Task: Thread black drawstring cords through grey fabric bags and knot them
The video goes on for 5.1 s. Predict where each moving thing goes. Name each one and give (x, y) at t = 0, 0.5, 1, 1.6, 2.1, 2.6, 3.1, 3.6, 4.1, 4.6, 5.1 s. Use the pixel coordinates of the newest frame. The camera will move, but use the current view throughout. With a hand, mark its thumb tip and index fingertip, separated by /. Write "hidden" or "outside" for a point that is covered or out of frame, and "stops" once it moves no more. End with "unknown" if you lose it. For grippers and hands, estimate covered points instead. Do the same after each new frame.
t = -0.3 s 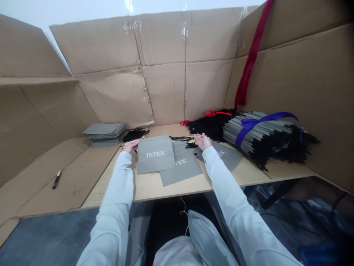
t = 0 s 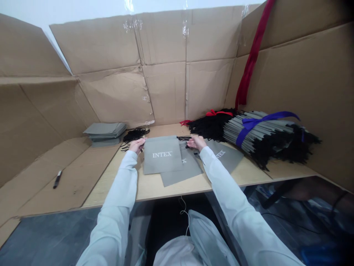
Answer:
grey INTEX fabric bag: (162, 154) (167, 156) (170, 156) (174, 158) (177, 159) (175, 158) (168, 156) (169, 158) (168, 157) (168, 156) (173, 158)
black drawstring cord: (161, 137) (166, 139) (168, 139) (169, 141) (171, 143) (170, 144) (166, 141) (167, 143) (166, 142) (167, 142) (169, 144)
left hand: (146, 141)/(147, 139) (152, 142)/(153, 140) (152, 143)/(154, 141) (152, 148)/(154, 146) (146, 152)/(146, 148) (144, 149)/(144, 145) (141, 144)/(138, 141) (141, 147)/(140, 144) (141, 147)/(139, 144) (138, 147)/(136, 143) unknown
right hand: (190, 135)/(190, 137) (184, 139)/(185, 138) (189, 137)/(191, 135) (191, 137)/(193, 135) (193, 140)/(193, 138) (193, 140)/(192, 140) (194, 139)/(193, 138) (194, 138)/(193, 137) (194, 138)/(194, 138) (197, 139)/(196, 138) (198, 137)/(197, 137)

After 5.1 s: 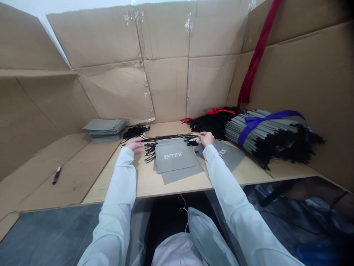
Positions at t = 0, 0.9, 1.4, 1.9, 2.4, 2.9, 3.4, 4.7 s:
grey INTEX fabric bag: (173, 156) (178, 153) (178, 152) (191, 150) (189, 150) (188, 148) stops
black drawstring cord: (170, 142) (159, 136) (164, 140) (168, 146) stops
right hand: (199, 136)/(198, 135) (156, 126)/(155, 127) (163, 137)/(162, 137) (170, 144)/(169, 144) (173, 145)/(172, 144) (170, 145)/(169, 145) (169, 146)/(168, 147) (168, 146)/(166, 143)

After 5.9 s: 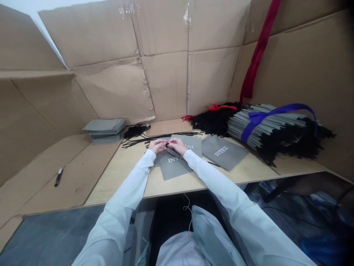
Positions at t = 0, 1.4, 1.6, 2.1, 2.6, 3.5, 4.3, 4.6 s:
black drawstring cord: (168, 144) (166, 151) (165, 151) (162, 151) (162, 152) (165, 143) stops
left hand: (167, 144)/(167, 142) (164, 154)/(165, 150) (163, 153)/(165, 152) (162, 150)/(162, 147) (164, 153)/(162, 152) (164, 145)/(163, 139) (167, 150)/(165, 139) (166, 146)/(164, 141)
right hand: (168, 145)/(169, 144) (166, 153)/(165, 151) (166, 153)/(165, 152) (164, 153)/(163, 153) (164, 154)/(162, 153) (169, 145)/(169, 147) stops

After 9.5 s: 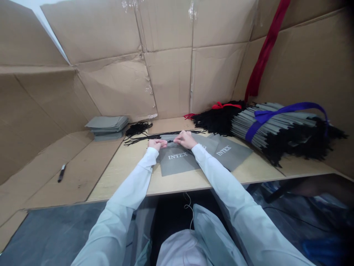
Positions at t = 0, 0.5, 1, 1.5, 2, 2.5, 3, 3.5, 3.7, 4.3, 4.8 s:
grey INTEX fabric bag: (199, 146) (197, 145) (191, 147) (187, 149) (186, 149) (187, 148) (192, 146) stops
right hand: (173, 141)/(175, 144) (172, 140)/(173, 143) (170, 143)/(170, 145) (169, 140)/(170, 146) (170, 141)/(173, 144) (171, 139)/(174, 143) (168, 142)/(169, 141) (167, 144)/(168, 146) (167, 147)/(168, 149) (168, 147)/(169, 148) (166, 144)/(167, 140)

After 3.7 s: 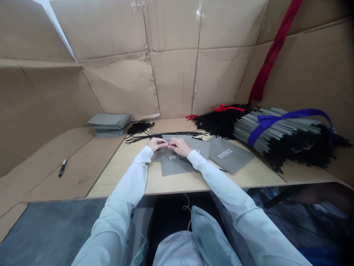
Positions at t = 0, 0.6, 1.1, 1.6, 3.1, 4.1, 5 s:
grey INTEX fabric bag: (193, 149) (195, 149) (196, 149) (196, 148) (194, 151) (167, 139) (168, 141)
black drawstring cord: (168, 144) (169, 145) (167, 140) (167, 142) (165, 141) (145, 137) (150, 148)
left hand: (168, 145)/(169, 145) (168, 147)/(168, 143) (168, 139)/(170, 138) (167, 139)/(168, 140) (167, 138)/(166, 141) (143, 133)/(143, 136) (148, 151)/(149, 147)
right hand: (169, 147)/(169, 149) (170, 147)/(171, 148) (168, 144)/(169, 139) (169, 143)/(168, 141) (167, 142)/(168, 143) (182, 141)/(184, 144) (193, 132)/(195, 138)

